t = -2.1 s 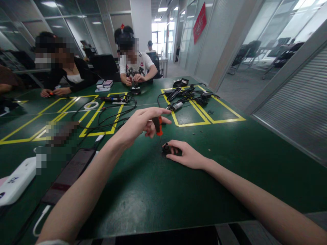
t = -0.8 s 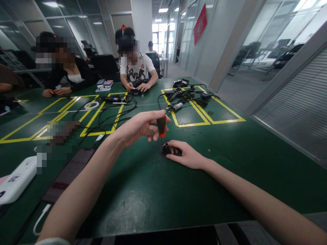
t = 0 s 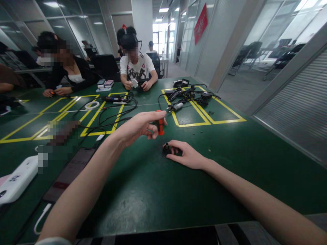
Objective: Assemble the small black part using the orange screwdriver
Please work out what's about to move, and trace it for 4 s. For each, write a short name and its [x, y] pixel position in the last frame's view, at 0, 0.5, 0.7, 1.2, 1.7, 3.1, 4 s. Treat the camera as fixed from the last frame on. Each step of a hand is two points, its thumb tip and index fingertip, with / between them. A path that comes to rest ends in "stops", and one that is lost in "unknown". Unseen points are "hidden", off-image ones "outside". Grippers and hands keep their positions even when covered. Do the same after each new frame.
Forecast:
left hand: [170, 113]/[166, 123] [171, 114]/[167, 124] [168, 109]/[166, 127] [167, 111]/[167, 123] [165, 110]/[167, 124] [168, 113]/[169, 121] [166, 105]/[167, 125]

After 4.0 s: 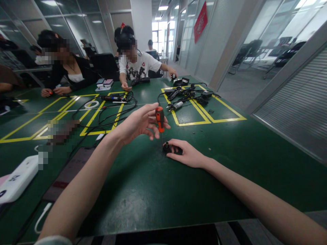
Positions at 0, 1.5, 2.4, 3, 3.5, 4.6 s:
left hand: [166, 103]/[167, 124] [170, 109]/[170, 126] [162, 107]/[167, 118] [169, 109]/[169, 120] [167, 108]/[168, 119] [166, 107]/[167, 122]

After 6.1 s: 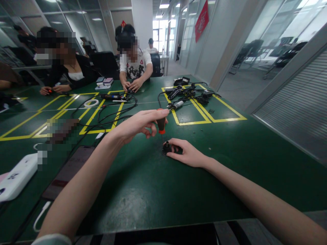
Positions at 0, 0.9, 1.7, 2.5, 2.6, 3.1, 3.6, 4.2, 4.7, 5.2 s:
left hand: [171, 111]/[166, 124] [164, 103]/[168, 123] [168, 108]/[167, 123] [170, 109]/[168, 121] [169, 110]/[168, 122] [166, 104]/[170, 121] [170, 109]/[171, 120] [169, 109]/[170, 120] [168, 107]/[167, 121] [167, 97]/[167, 120]

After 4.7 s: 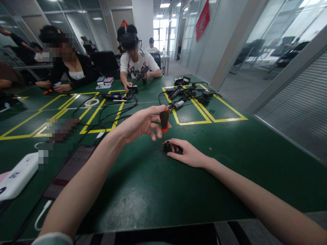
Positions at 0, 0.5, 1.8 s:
orange and black screwdriver: [165, 123] [161, 120] [153, 131]
left hand: [169, 107]/[168, 120] [168, 96]/[168, 119] [173, 149]/[174, 143]
right hand: [167, 154]/[163, 147] [167, 154]/[164, 147] [181, 139]/[178, 143]

